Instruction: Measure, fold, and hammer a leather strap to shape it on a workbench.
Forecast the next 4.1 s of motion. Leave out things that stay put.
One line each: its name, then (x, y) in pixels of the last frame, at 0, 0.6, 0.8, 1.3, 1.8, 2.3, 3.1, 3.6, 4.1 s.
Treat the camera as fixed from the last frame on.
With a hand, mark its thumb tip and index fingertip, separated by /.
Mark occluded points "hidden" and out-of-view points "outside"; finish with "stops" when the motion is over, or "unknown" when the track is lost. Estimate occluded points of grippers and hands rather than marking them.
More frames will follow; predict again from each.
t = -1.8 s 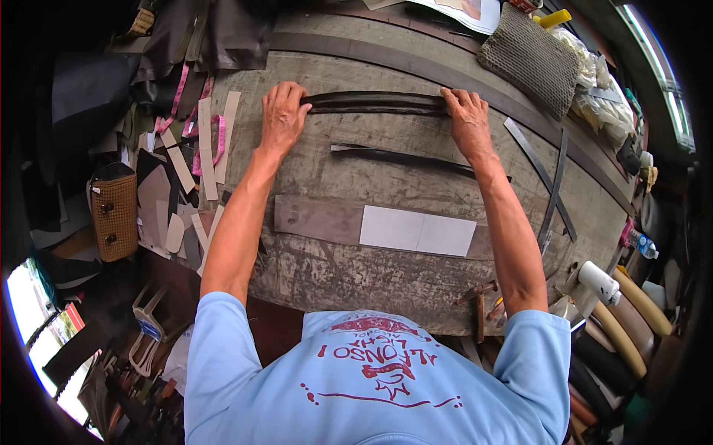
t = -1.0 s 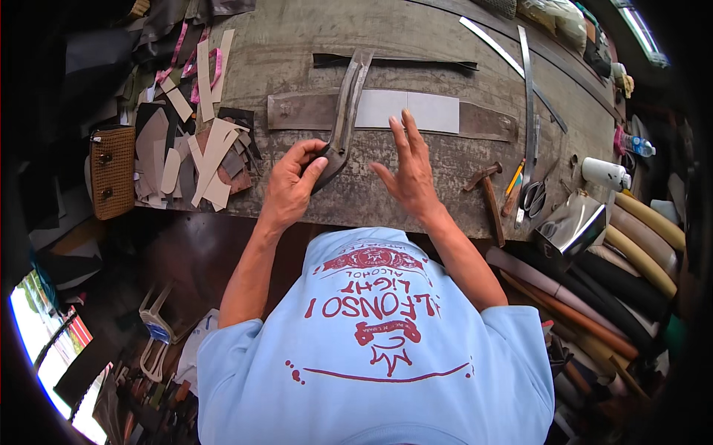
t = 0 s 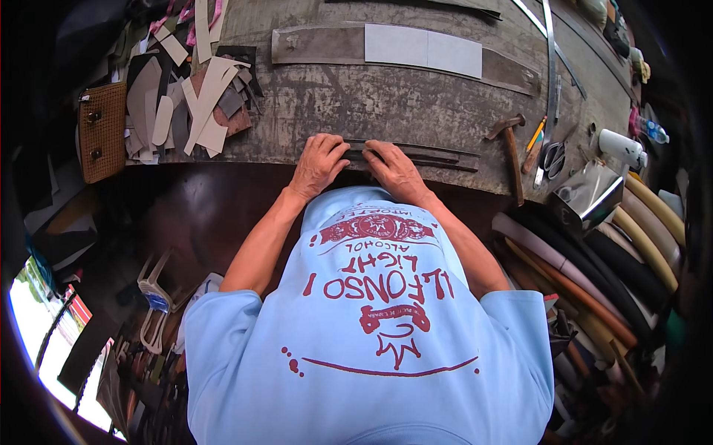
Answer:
dark leather strap with folded edges: (397, 154) (398, 151) (398, 149) (394, 153) (394, 155) (389, 159) (385, 166) (393, 159) (387, 141)
left hand: (345, 163)/(349, 144) (349, 159)/(351, 144) (349, 158)/(352, 145) (351, 152)/(352, 146) (351, 149)/(350, 147) (350, 146)/(346, 146) (351, 151)/(348, 151) (352, 149)/(345, 150) (351, 132)/(350, 128)
right hand: (376, 167)/(368, 151) (368, 160)/(364, 148) (367, 157)/(365, 147) (367, 155)/(369, 146) (364, 150)/(368, 146) (365, 149)/(369, 150) (363, 152)/(369, 147) (364, 151)/(370, 144) (451, 131)/(460, 123)

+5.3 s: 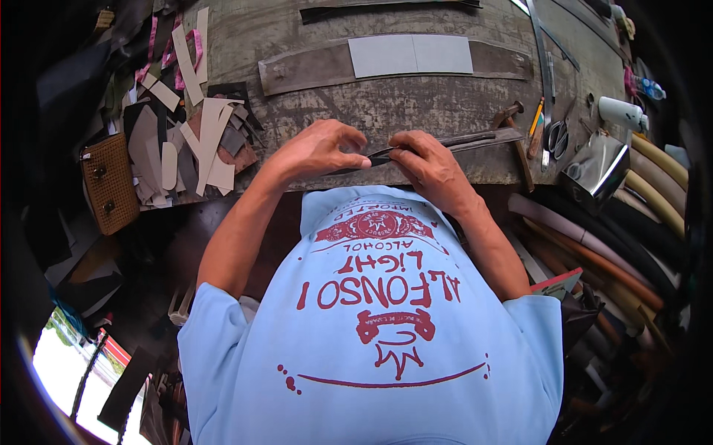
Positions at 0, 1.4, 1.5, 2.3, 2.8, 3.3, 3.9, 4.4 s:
dark leather strap with folded edges: (417, 149) (480, 187) (477, 186) (476, 187) (484, 187) (473, 182) (471, 188) (472, 188)
left hand: (369, 169)/(360, 141) (433, 209)/(433, 200) (436, 211)/(435, 200) (435, 218)/(432, 203) (437, 216)/(437, 202) (429, 211)/(429, 194) (439, 220)/(436, 204) (438, 216)/(437, 206)
right hand: (400, 164)/(398, 157) (449, 209)/(453, 198) (453, 214)/(457, 201) (459, 206)/(464, 199) (459, 210)/(465, 204) (463, 208)/(463, 195) (457, 209)/(462, 198) (458, 211)/(468, 202)

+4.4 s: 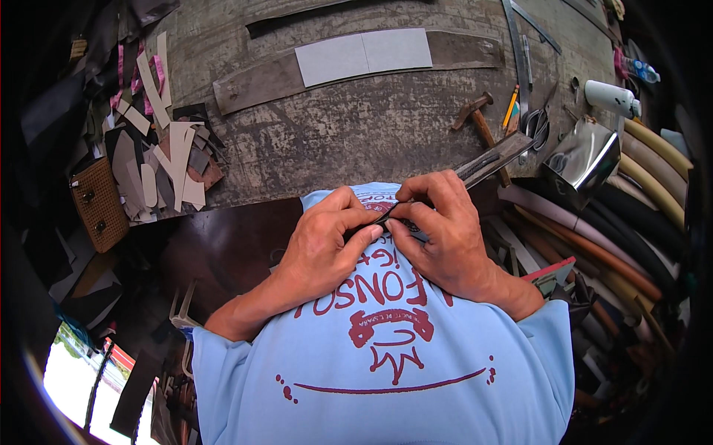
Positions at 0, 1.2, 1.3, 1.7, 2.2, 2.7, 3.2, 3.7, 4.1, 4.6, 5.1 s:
dark leather strap with folded edges: (414, 200) (398, 198) (397, 201) (393, 212) (393, 214) (390, 210) (390, 209) (389, 219) (388, 219) (388, 214) (381, 214)
left hand: (378, 232)/(379, 220) (378, 222)/(379, 202) (377, 224)/(378, 203) (375, 232)/(375, 211) (374, 230)/(375, 214) (370, 223)/(372, 211) (379, 224)/(379, 208) (383, 233)/(383, 215) (381, 231)/(383, 216) (378, 223)/(383, 209) (381, 226)/(382, 208)
right hand: (399, 226)/(407, 217) (407, 216)/(406, 201) (404, 219)/(403, 206) (402, 224)/(410, 217) (402, 225)/(410, 219) (398, 222)/(402, 215) (417, 217)/(421, 192) (414, 229)/(420, 220) (411, 224)/(419, 219) (407, 224)/(416, 219) (413, 219)/(417, 198)

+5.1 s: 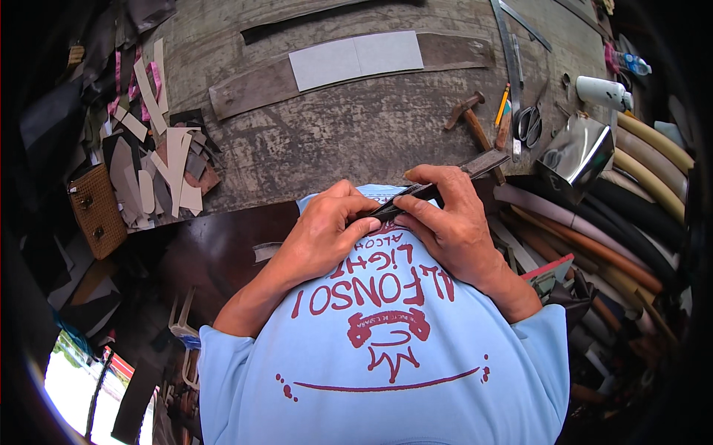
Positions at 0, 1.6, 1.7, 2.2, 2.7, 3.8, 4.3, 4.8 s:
dark leather strap with folded edges: (377, 212) (373, 215) (373, 214) (371, 215) (367, 211) (363, 215) stops
left hand: (376, 225)/(378, 208) (381, 223)/(386, 206) (384, 221)/(387, 208) (382, 219)/(388, 207) (373, 211)/(377, 199) (383, 213)/(388, 203) stops
right hand: (409, 217)/(411, 195) (410, 217)/(416, 203) (412, 214)/(418, 205) (408, 214)/(417, 209) (399, 216)/(405, 199) (411, 210)/(417, 203) (411, 209)/(418, 193) (414, 206)/(420, 198)

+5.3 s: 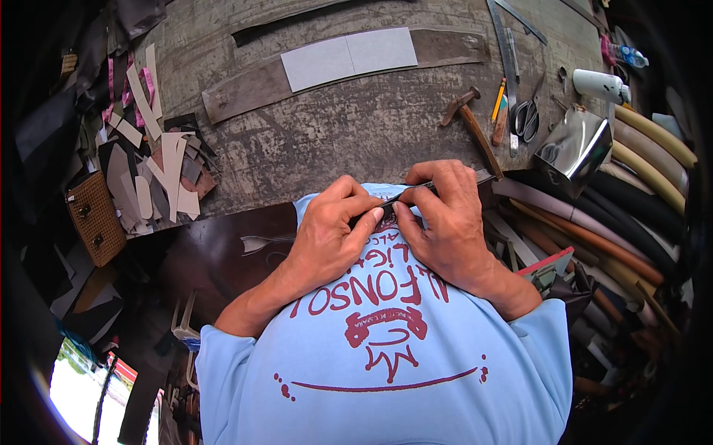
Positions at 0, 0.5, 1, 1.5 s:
right hand: (406, 209)/(413, 202) (416, 204)/(420, 188) (413, 198)/(416, 188) (409, 204)/(411, 195)

